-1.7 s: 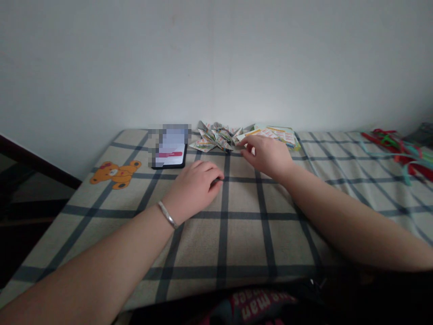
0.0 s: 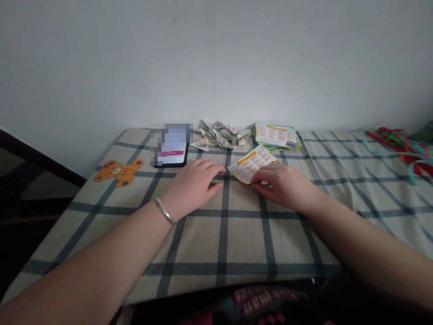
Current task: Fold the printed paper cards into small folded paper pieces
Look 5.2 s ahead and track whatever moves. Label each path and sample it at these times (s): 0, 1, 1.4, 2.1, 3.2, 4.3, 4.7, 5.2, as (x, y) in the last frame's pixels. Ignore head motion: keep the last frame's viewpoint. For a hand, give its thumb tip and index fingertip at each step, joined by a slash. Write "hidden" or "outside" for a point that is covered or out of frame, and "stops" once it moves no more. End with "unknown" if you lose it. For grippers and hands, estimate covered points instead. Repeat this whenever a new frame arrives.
printed green and white paper card: (252, 164) (241, 173) (241, 174) (240, 181) (241, 190) stops
left hand: (222, 185)/(225, 173) (223, 192)/(223, 190) (227, 195)/(226, 195) (226, 189)/(228, 186) (223, 184)/(226, 174) (227, 183)/(227, 173) (226, 180)/(229, 178) (228, 179)/(234, 174)
right hand: (257, 185)/(254, 187) (257, 192)/(254, 194) (252, 196)/(249, 194) (253, 198)/(251, 199) (251, 200)/(251, 201) (242, 180)/(243, 180) (243, 180)/(243, 179) (243, 178)/(246, 177)

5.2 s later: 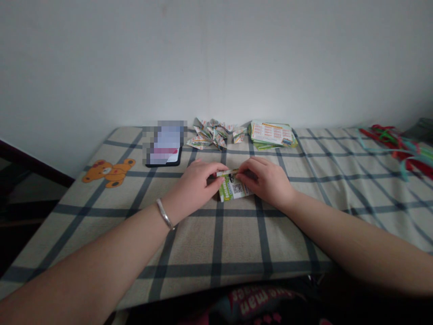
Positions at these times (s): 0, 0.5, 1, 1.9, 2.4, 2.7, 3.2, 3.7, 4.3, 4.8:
printed green and white paper card: (234, 187) (234, 187) (235, 188) (233, 185) (233, 180) (233, 178) (230, 173) stops
left hand: (222, 178)/(228, 173) (222, 174)/(231, 171) (224, 177)/(231, 173) (221, 172)/(227, 169) (218, 167)/(222, 164) (219, 168)/(224, 161) (212, 163)/(218, 156) (214, 163)/(217, 155) (216, 167)/(216, 152) (217, 168)/(221, 159)
right hand: (237, 176)/(241, 175) (239, 175)/(243, 175) (239, 177)/(242, 175) (239, 176)/(241, 172) (243, 170)/(242, 169) (248, 167)/(246, 166) (246, 168)/(241, 162) (243, 167)/(251, 165) (244, 167)/(248, 157) (244, 167)/(246, 163)

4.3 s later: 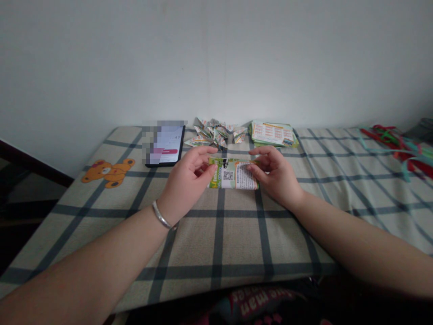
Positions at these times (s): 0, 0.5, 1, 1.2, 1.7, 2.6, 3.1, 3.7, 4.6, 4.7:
printed green and white paper card: (232, 174) (232, 175) (231, 176) (231, 177) (232, 181) (232, 181) (233, 183) stops
left hand: (217, 168)/(217, 151) (218, 169)/(222, 159) (218, 167)/(220, 160) (218, 166)/(219, 161) (221, 169)/(219, 169) (217, 172)/(217, 173) (218, 175)/(217, 175) (219, 176)/(225, 179) (223, 189)/(224, 182) (226, 191)/(224, 183)
right hand: (245, 167)/(249, 157) (245, 167)/(247, 163) (245, 169)/(242, 161) (244, 169)/(242, 162) (244, 169)/(242, 165) (243, 171)/(241, 168) (244, 174)/(242, 172) (242, 175)/(235, 178) (235, 187)/(236, 180) (234, 188)/(236, 181)

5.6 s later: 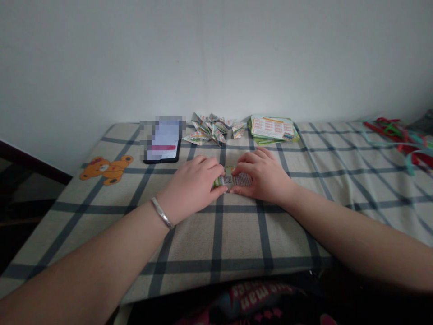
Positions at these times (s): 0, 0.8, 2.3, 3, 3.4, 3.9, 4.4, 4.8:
printed green and white paper card: (231, 179) (229, 181) (232, 181) (230, 171) (233, 172) (233, 174) (233, 170) (234, 168)
left hand: (226, 188)/(221, 178) (219, 192)/(222, 177) (220, 192)/(223, 182) (217, 180)/(217, 182) (226, 179)/(224, 180) (231, 181)/(229, 184) (223, 174)/(224, 178) (215, 168)/(218, 172)
right hand: (229, 192)/(235, 176) (237, 191)/(234, 172) (246, 191)/(230, 173) (237, 184)/(236, 183) (243, 179)/(242, 179) (240, 183)/(239, 183) (245, 176)/(244, 177) (251, 169)/(250, 169)

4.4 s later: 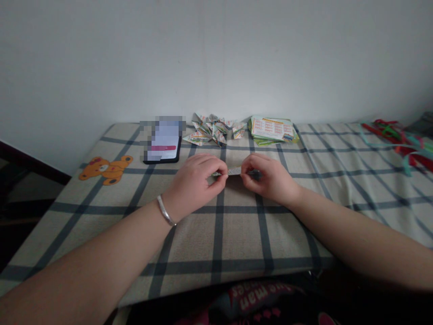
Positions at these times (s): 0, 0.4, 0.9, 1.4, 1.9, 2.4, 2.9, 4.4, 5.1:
printed green and white paper card: (234, 171) (234, 168) (235, 166) (233, 170) (231, 176) (231, 171) (231, 168) (229, 174) (227, 177)
left hand: (224, 175)/(225, 178) (216, 168)/(219, 172) (217, 167)/(220, 171) (223, 171)/(226, 175) (221, 175)/(223, 179) (213, 168)/(216, 172) (205, 162)/(209, 164) (215, 165)/(215, 164) (213, 165)/(213, 161)
right hand: (246, 177)/(245, 178) (251, 169)/(251, 169) (249, 167)/(251, 164) (243, 176)/(241, 177) (241, 184)/(239, 186) (247, 176)/(245, 177) (250, 170)/(250, 172) (246, 170)/(248, 158) (251, 173)/(241, 171)

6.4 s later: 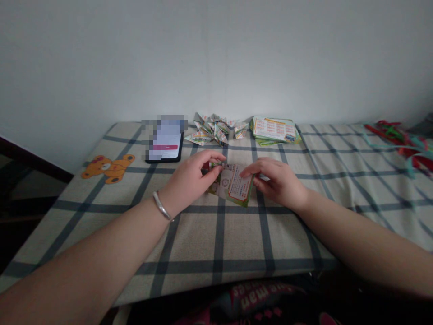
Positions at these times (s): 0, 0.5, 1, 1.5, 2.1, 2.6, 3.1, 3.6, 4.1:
printed green and white paper card: (231, 183) (230, 166) (228, 171) (228, 173) (229, 177) (232, 177) (232, 180) (230, 183) (232, 177)
left hand: (219, 167)/(224, 160) (216, 161)/(216, 148) (215, 162)/(219, 154) (219, 166)/(224, 159) (221, 168)/(227, 166) (223, 169)/(230, 169) (228, 175)/(235, 171) (228, 176)/(233, 172) (230, 172)/(233, 170)
right hand: (249, 179)/(243, 178) (252, 171)/(244, 169) (246, 179)/(241, 176) (242, 182)/(239, 178) (241, 178)/(244, 181) (243, 173)/(245, 174) (242, 175)/(246, 176) stops

